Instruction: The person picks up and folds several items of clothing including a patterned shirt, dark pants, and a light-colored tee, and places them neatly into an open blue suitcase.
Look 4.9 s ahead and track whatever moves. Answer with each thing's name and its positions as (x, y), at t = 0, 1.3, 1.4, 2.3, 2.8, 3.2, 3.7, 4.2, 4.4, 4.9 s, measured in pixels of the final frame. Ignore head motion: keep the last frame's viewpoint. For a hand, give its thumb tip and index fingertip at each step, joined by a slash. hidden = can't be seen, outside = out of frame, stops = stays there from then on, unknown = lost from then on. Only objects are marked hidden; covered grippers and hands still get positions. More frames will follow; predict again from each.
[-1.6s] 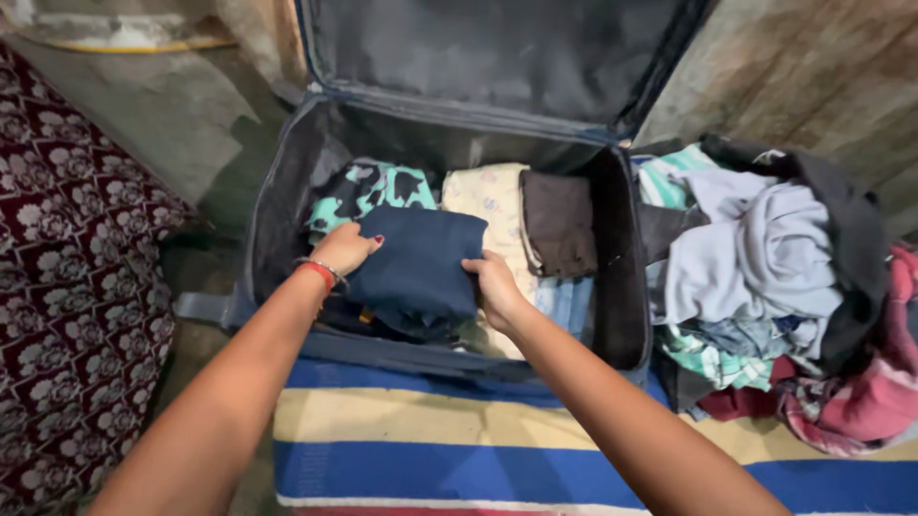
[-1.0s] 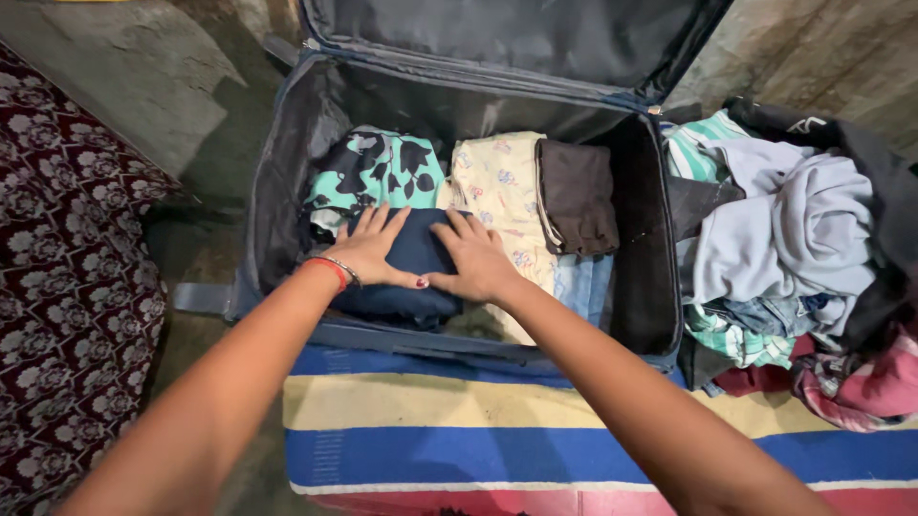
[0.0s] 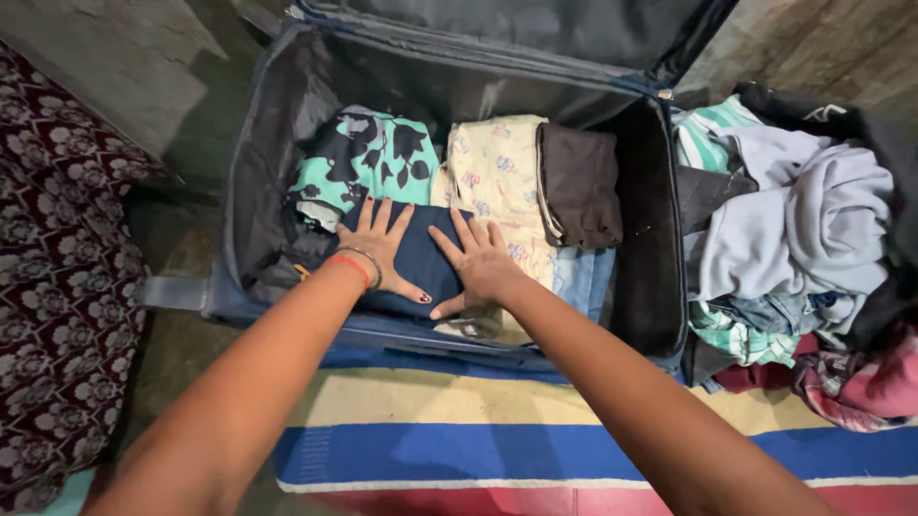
folded navy garment: (422, 255) (395, 266) stops
light blue-grey t-shirt: (800, 215) (816, 221) (807, 225) outside outside (882, 259) outside outside outside outside
left hand: (420, 306)/(407, 207) (849, 188)/(840, 137) (827, 210)/(808, 155) outside outside outside (917, 173)/(899, 103) outside outside/(872, 24) outside
right hand: (437, 323)/(433, 228) (855, 191)/outside (856, 210)/(914, 162) outside outside outside outside outside outside outside

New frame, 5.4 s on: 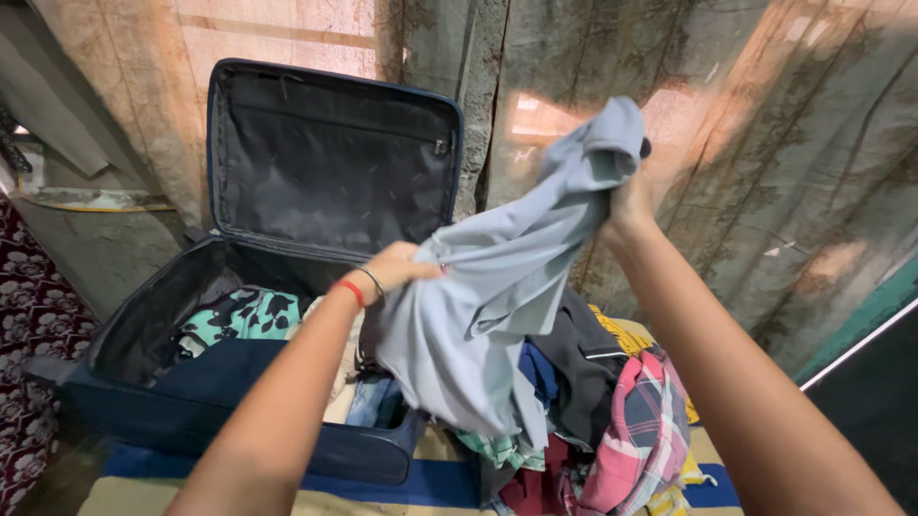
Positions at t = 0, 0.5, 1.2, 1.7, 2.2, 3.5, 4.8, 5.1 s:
light blue-grey t-shirt: (488, 280) (456, 309) (473, 292) (479, 326) (491, 287) (476, 251) (479, 297) (468, 306)
left hand: (440, 273)/(444, 271) (503, 206)/(485, 204) (410, 203)/(426, 202) (498, 241)/(497, 239) (419, 199)/(426, 197) (457, 168)/(452, 152) (426, 192)/(412, 192) (448, 205)/(443, 214)
right hand: (625, 147)/(600, 144) (474, 247)/(466, 221) (553, 212)/(547, 211) (485, 259)/(482, 256) (520, 233)/(521, 233) (486, 310)/(487, 269) (586, 229)/(583, 213) (560, 213)/(570, 195)

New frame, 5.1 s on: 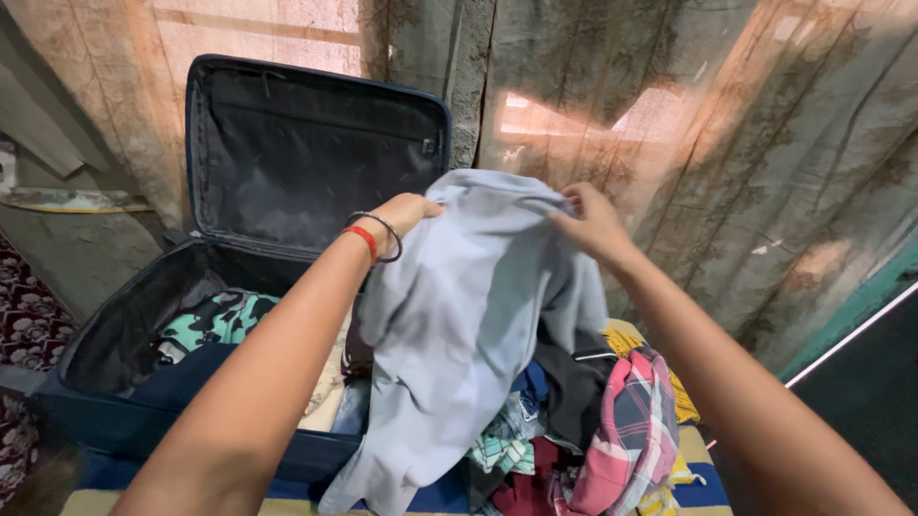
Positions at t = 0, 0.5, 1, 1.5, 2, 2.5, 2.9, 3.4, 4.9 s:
light blue-grey t-shirt: (459, 308) (481, 312) (476, 287) (458, 296) (462, 293) (458, 292) (460, 297) (465, 300) (461, 329)
left hand: (439, 206)/(434, 215) (455, 176)/(479, 161) (447, 231)/(453, 233) (428, 213)/(438, 189) (394, 184)/(394, 180) (373, 147)/(370, 164) (373, 145)/(368, 171) (382, 148)/(362, 175) (470, 188)/(473, 201)
right hand: (552, 213)/(563, 196) (515, 208)/(498, 183) (549, 150)/(536, 150) (542, 185)/(536, 174) (569, 185)/(565, 187) (574, 183)/(572, 184) (579, 204)/(588, 198) (575, 180)/(575, 180) (467, 239)/(458, 201)

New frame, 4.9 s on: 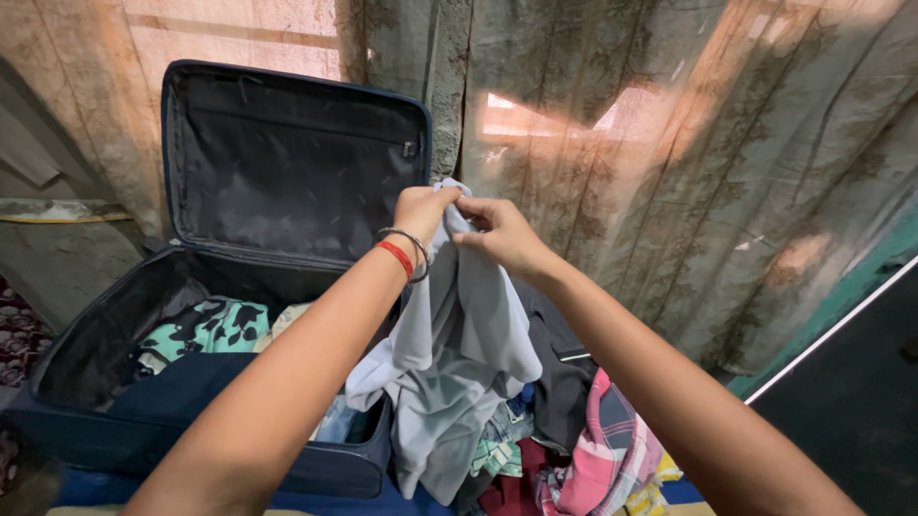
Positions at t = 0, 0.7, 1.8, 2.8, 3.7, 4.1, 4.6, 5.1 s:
light blue-grey t-shirt: (449, 330) (436, 330) (444, 296) (438, 261) (452, 263) (452, 275) (454, 275) (439, 311)
left hand: (457, 190)/(461, 203) (441, 199)/(453, 197) (418, 179)/(403, 193) (363, 130)/(363, 136) (379, 169)/(384, 173) (360, 189)/(377, 183) (385, 187)/(370, 184) (436, 221)/(448, 228)
right hand: (455, 240)/(446, 202) (468, 219)/(494, 178) (526, 280)/(511, 258) (518, 205)/(509, 202) (547, 181)/(532, 175) (530, 196)/(520, 178) (520, 163)/(507, 167) (452, 141)/(426, 164)

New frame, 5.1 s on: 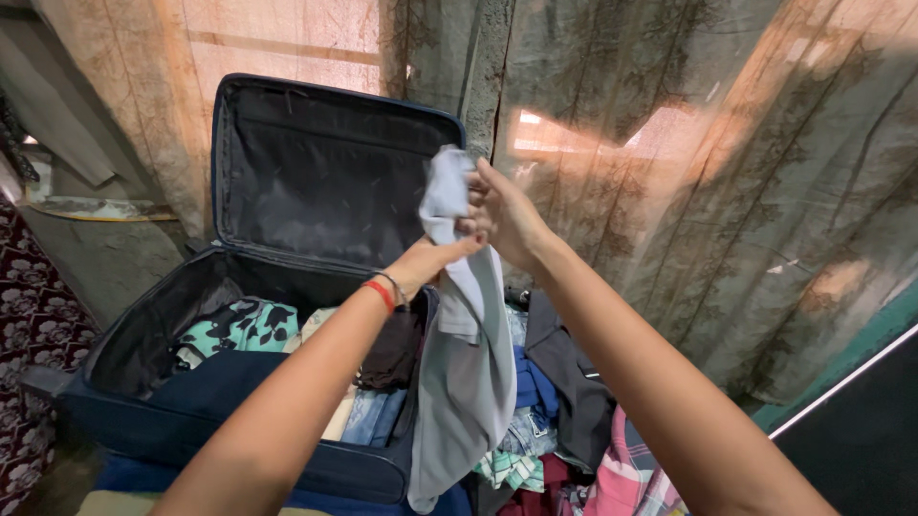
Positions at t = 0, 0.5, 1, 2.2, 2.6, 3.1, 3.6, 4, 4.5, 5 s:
light blue-grey t-shirt: (463, 322) (440, 278) (466, 278) (465, 297) (463, 282) (450, 293) (455, 294) (465, 293) (448, 294) (486, 288)
left hand: (462, 235)/(473, 242) (394, 163)/(418, 163) (371, 150)/(410, 149) (450, 216)/(455, 205) (421, 196)/(425, 191) (426, 199)/(433, 200) (445, 240)/(457, 213) (436, 208)/(432, 198) (408, 170)/(427, 188) (443, 239)/(446, 246)
right hand: (481, 159)/(455, 181) (453, 293)/(447, 276) (468, 263)/(459, 250) (499, 205)/(485, 202) (511, 231)/(501, 226) (515, 211)/(502, 221) (526, 206)/(507, 212) (498, 231)/(511, 192) (498, 234)/(491, 227) (518, 208)/(512, 207)

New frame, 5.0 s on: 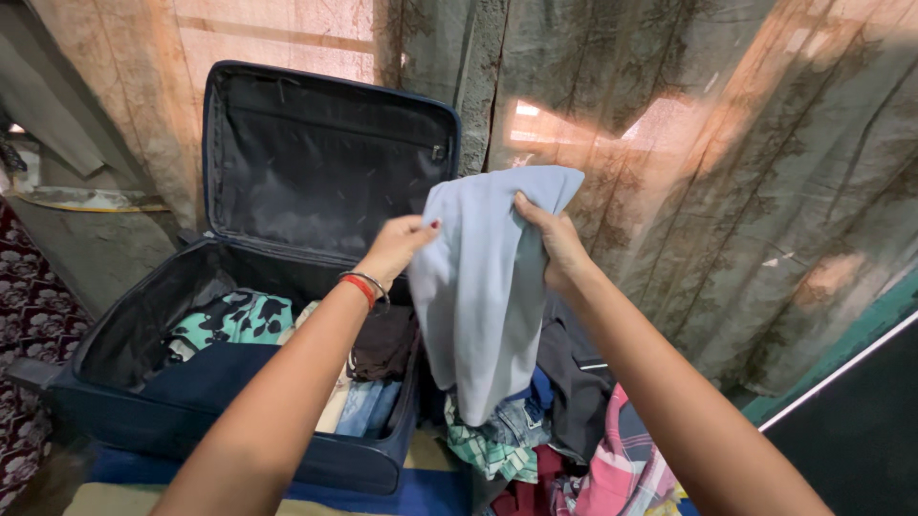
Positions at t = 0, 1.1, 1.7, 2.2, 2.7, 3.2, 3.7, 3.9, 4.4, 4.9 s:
light blue-grey t-shirt: (485, 280) (468, 227) (468, 229) (491, 249) (473, 225) (441, 262) (443, 281) (439, 285) (464, 270) (460, 267)
left hand: (442, 229)/(445, 237) (402, 221)/(463, 226) (402, 209)/(419, 200) (487, 264)/(464, 229) (478, 271)/(447, 257) (401, 249)/(420, 232) (396, 232)/(424, 232) (406, 231)/(430, 240) (440, 226)/(453, 230) (411, 220)/(420, 227)
right hand: (518, 198)/(512, 197) (507, 191)/(483, 190) (526, 214)/(504, 212) (536, 189)/(512, 187) (516, 185)/(488, 181) (512, 271)/(505, 261) (469, 260)/(488, 223) (470, 273)/(483, 209) (488, 250)/(492, 218) (522, 231)/(524, 240)

